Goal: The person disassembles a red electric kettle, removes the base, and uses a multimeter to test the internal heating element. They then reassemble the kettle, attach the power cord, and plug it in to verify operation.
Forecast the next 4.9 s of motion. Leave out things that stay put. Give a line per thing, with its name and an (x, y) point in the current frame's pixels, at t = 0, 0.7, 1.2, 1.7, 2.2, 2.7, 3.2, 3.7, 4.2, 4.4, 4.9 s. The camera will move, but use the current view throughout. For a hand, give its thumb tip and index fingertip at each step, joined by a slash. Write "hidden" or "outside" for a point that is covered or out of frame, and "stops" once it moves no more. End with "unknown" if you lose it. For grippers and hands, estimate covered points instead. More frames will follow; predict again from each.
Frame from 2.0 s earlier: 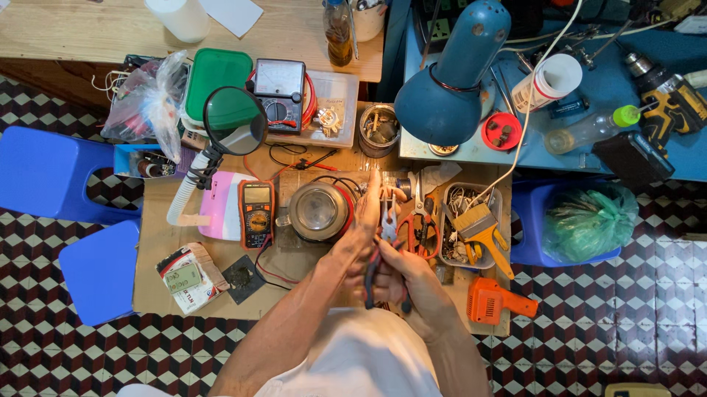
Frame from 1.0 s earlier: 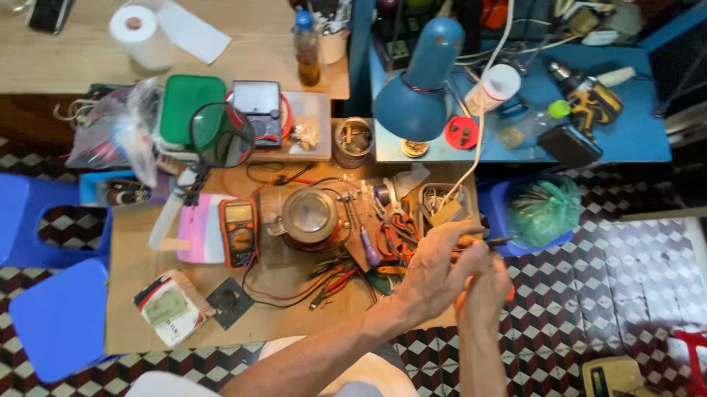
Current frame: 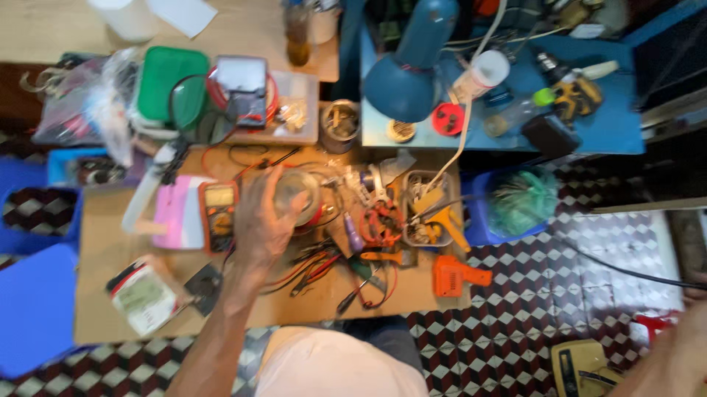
black power cord with plug: (597, 261) (540, 151) (514, 168) (513, 175) (510, 175) (506, 174) (464, 175) stops
small white power strip: (600, 69) (600, 69) (563, 80) (566, 94) (571, 97) (612, 86) hidden hidden hidden hidden hidden
left hand: (302, 198)/(279, 167) (604, 116)/(607, 106) (551, 87)/(556, 76) (553, 94)/(563, 87) (558, 98)/(569, 92) (604, 95)/(620, 63) (488, 236)/(483, 227) (324, 174)/(306, 151) (327, 160)/(313, 166) stops
right hand: outside/(696, 270) (602, 117)/(604, 119) (580, 111)/(582, 108) (581, 117)/(585, 114) (580, 116)/(585, 114) (574, 116)/(582, 111) (576, 167)/(586, 159) (368, 228)/(360, 229) (332, 208)/(327, 206) (331, 209)/(329, 222) (326, 199)/(325, 210)

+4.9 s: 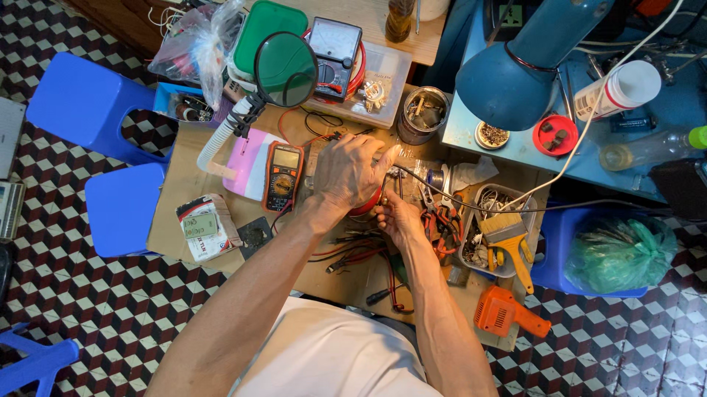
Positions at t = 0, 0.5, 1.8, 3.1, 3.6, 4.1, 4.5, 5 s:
right hand: (387, 188)/(383, 199) (383, 194)/(376, 196) (384, 191)/(379, 198) (376, 197)/(379, 194) (384, 191)/(377, 204) (378, 196)/(370, 209) (380, 192)/(370, 208) (381, 190)/(369, 208)

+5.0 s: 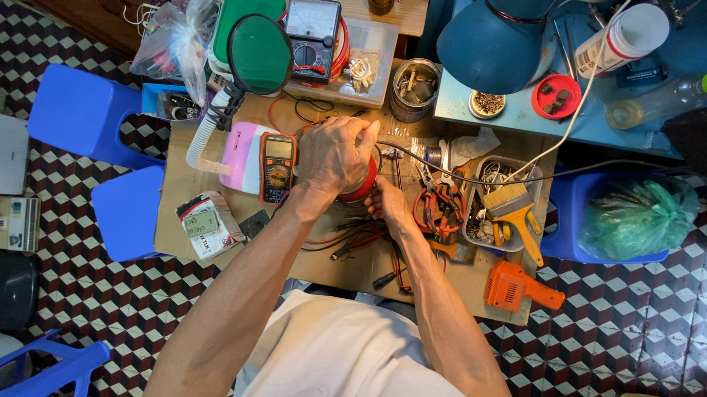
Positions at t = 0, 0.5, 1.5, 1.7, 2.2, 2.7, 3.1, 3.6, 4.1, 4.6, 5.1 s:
black power cord with plug: (558, 174) (558, 174) (558, 174) (558, 174) (558, 174) (558, 174) (600, 170) (579, 171) (565, 197) (615, 247) (589, 172)
left hand: (374, 127)/(365, 131) (375, 126)/(366, 131) (363, 117)/(359, 129) (362, 118)/(358, 128) (363, 122)/(359, 128) (662, 197)/(671, 167) outside outside outside (656, 257)/(660, 240) (311, 243)/(325, 235)
right hand: (378, 172)/(368, 192) (380, 172)/(368, 194) (376, 175)/(364, 191) (376, 173)/(363, 189) (458, 205)/(445, 206) outside outside outside outside outside (692, 205)/(647, 195)

